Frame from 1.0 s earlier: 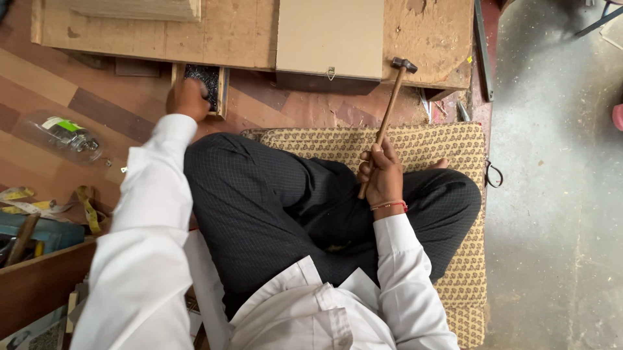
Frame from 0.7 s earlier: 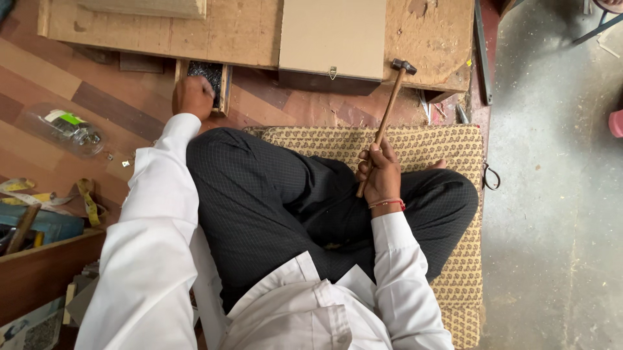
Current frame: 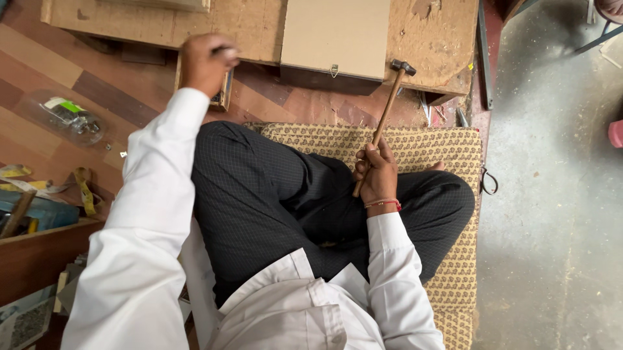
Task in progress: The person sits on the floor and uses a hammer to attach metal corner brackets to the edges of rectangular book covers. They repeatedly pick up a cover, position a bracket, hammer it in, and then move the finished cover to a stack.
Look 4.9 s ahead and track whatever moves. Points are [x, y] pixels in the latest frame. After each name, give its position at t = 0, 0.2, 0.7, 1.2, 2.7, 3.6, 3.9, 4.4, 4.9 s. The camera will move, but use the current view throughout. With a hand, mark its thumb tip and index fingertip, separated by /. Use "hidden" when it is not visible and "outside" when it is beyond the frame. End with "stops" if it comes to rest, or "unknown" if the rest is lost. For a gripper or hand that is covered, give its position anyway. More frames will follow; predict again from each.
small wooden-handled hammer: [383, 122] [383, 123] [383, 126] [383, 127] [364, 118] [374, 105] [374, 110] [372, 115] [359, 121]
left hand: [234, 48]/[238, 49] [303, 48]/[307, 46] [335, 66]/[334, 70] [332, 70]/[333, 73] [336, 71]/[338, 74] [329, 66]/[335, 60] [329, 72]/[341, 70] [328, 66]/[328, 78] [333, 67]/[334, 77]
right hand: [370, 146]/[375, 131] [371, 147]/[374, 133] [371, 153]/[370, 141] [372, 153]/[368, 143] [363, 169]/[372, 146] [367, 165]/[377, 141] [367, 164]/[379, 141] [365, 164]/[377, 141] [362, 169]/[371, 145]

